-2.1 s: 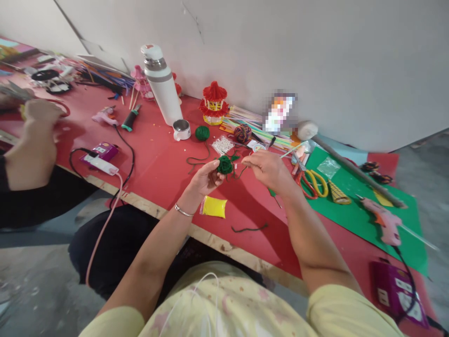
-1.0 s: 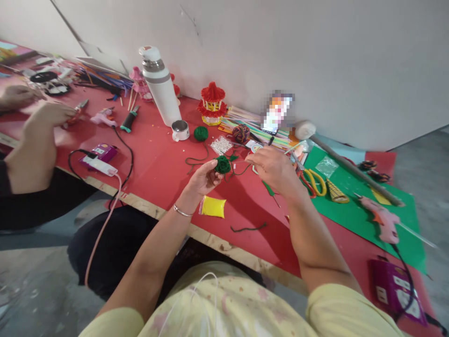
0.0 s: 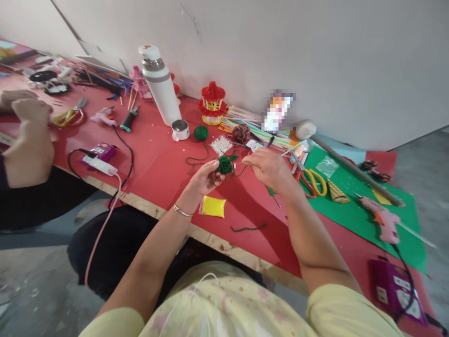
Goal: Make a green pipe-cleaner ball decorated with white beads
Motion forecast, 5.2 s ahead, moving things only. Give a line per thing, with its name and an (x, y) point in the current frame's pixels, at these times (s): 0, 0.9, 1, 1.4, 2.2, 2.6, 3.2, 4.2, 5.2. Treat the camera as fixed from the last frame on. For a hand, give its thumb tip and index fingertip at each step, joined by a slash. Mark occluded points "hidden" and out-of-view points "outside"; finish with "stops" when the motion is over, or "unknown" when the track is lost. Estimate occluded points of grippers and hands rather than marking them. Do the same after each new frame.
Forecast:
left hand: (220, 161)/(220, 165) (221, 161)/(222, 165) (221, 161)/(222, 166) (220, 160)/(221, 165) (220, 162)/(222, 166) (223, 164)/(224, 163) (224, 166)/(223, 161) (231, 172)/(228, 160) (220, 171)/(222, 163)
right hand: (252, 162)/(241, 165) (253, 164)/(242, 166) (253, 164)/(241, 166) (246, 165)/(237, 167) (244, 164)/(238, 166) (237, 162)/(235, 163) (228, 170)/(226, 160) (213, 195)/(211, 195) (236, 172)/(228, 164)

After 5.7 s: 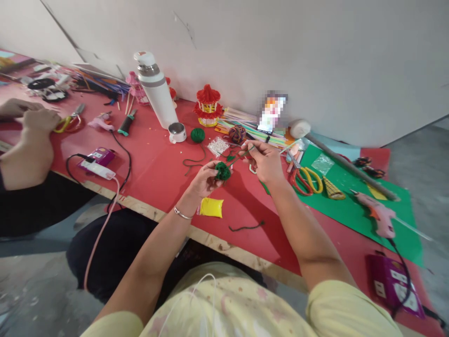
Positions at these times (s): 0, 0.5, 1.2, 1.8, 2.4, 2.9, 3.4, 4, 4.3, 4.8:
green woven ball: (222, 171) (219, 166) (213, 158) (215, 159) (210, 158) (206, 159) (213, 159) (215, 161) (218, 171) (220, 167)
long metal needle: (250, 149) (248, 154) (220, 170) hidden hidden hidden (279, 133) (303, 114) (314, 114) (293, 143)
green yarn strand attached to the ball: (236, 161) (234, 159) (219, 180) (212, 178) (208, 211) (233, 169) (250, 149) (262, 147) (262, 157) (262, 158)
left hand: (218, 172)/(220, 166) (216, 168)/(214, 161) (214, 162)/(208, 156) (217, 163)/(209, 157) (213, 162)/(207, 155) (207, 159)/(208, 152) (218, 167)/(215, 150) (219, 169)/(213, 155) (224, 172)/(221, 170) (212, 171)/(226, 163)
right hand: (247, 144)/(245, 145) (242, 155)/(240, 151) (218, 172)/(217, 172) (209, 194)/(222, 205) (218, 241)/(220, 249) (258, 159)/(250, 160) (283, 131)/(277, 129) (295, 128)/(301, 123) (302, 125)/(302, 130) (290, 142)/(294, 140)

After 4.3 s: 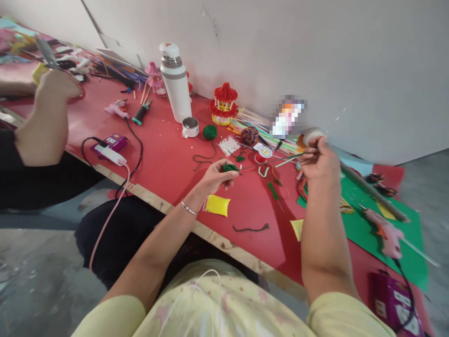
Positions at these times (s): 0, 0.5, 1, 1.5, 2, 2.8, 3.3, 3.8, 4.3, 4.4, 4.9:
green woven ball: (230, 169) (232, 166) (233, 166) (233, 165) (226, 166) (227, 159) stops
long metal needle: (335, 124) (307, 150) (299, 149) (306, 136) (246, 155) (235, 171) (234, 172) (235, 172) (234, 169) stops
green yarn strand attached to the ball: (274, 161) (272, 162) (272, 162) (269, 159) (242, 166) (237, 181) stops
left hand: (236, 171)/(232, 169) (225, 169)/(239, 162) (223, 159)/(236, 166) (230, 168)/(236, 162) (222, 164)/(230, 160) (230, 167)/(228, 147) (230, 167)/(228, 148) (233, 169)/(230, 150) (225, 158)/(230, 151) stops
right hand: (320, 133)/(319, 139) (303, 149)/(308, 147) (300, 151)/(305, 149) (304, 140)/(305, 144) (250, 155)/(244, 155) (241, 180)/(236, 180) (242, 180)/(237, 183) (240, 179)/(237, 185) (238, 177)/(236, 183) stops

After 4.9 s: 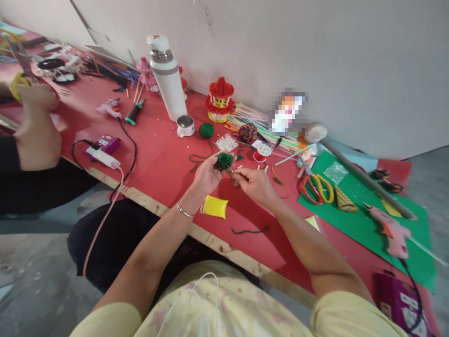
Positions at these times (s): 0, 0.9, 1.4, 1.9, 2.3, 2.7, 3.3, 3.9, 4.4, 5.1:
green woven ball: (224, 162) (223, 160) (225, 162) (225, 162) (224, 162) (224, 161) (226, 161) (231, 169) (231, 173) (223, 173)
long metal needle: (231, 168) (230, 169) (231, 170) (230, 170) (230, 170) (230, 170) (232, 169) (231, 163) (232, 157) (226, 154)
green yarn strand attached to the ball: (234, 183) (233, 182) (234, 183) (234, 183) (234, 183) (233, 183) (234, 182) (230, 182) (230, 176) (229, 166)
left hand: (219, 158)/(226, 150) (219, 157)/(224, 151) (220, 158)/(225, 151) (222, 158)/(225, 153) (220, 157)/(224, 152) (219, 156)/(225, 149) (222, 157)/(226, 150) (229, 163)/(232, 161) (231, 167)/(234, 163) (224, 166)/(226, 162)
right hand: (235, 176)/(233, 181) (234, 177)/(232, 182) (234, 177)/(232, 183) (233, 176)/(231, 183) (231, 175)/(230, 180) (230, 174)/(229, 178) (231, 172)/(234, 180) (232, 159)/(235, 161) (232, 147)/(235, 153) (224, 142)/(226, 148)

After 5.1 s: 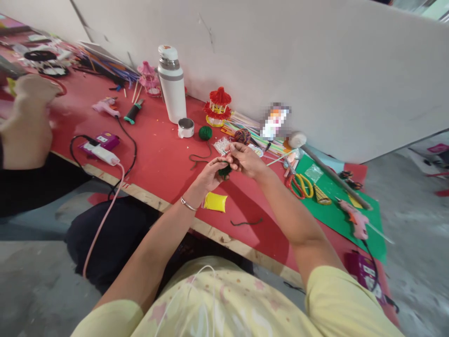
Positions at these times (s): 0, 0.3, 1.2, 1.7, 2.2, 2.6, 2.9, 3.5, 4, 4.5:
green woven ball: (224, 170) (223, 172) (220, 171) (219, 173) (229, 163) (229, 161) (225, 158) (225, 155) (238, 164) (241, 165)
long metal needle: (229, 153) (235, 134) (312, 103) (310, 107) (267, 141) (250, 150) (237, 165) (234, 170) hidden hidden
green yarn strand attached to the ball: (230, 164) (230, 160) (259, 141) (258, 143) (249, 154) (243, 154) (269, 183) (271, 186) hidden hidden
left hand: (227, 163)/(227, 161) (226, 164)/(227, 163) (224, 161)/(225, 164) (224, 163)/(219, 166) (222, 162)/(224, 160) (228, 168)/(227, 160) (225, 164)/(223, 162) (224, 159)/(223, 160) (236, 169)/(236, 168) (237, 169)/(237, 170)
right hand: (229, 142)/(228, 148) (233, 128)/(231, 135) (302, 108)/(301, 107) (302, 114)/(301, 112) (270, 137)/(267, 140) (253, 150)/(249, 149) (242, 165)/(239, 164) (240, 173)/(238, 174) (235, 170)/(238, 163) (240, 172)/(240, 162)

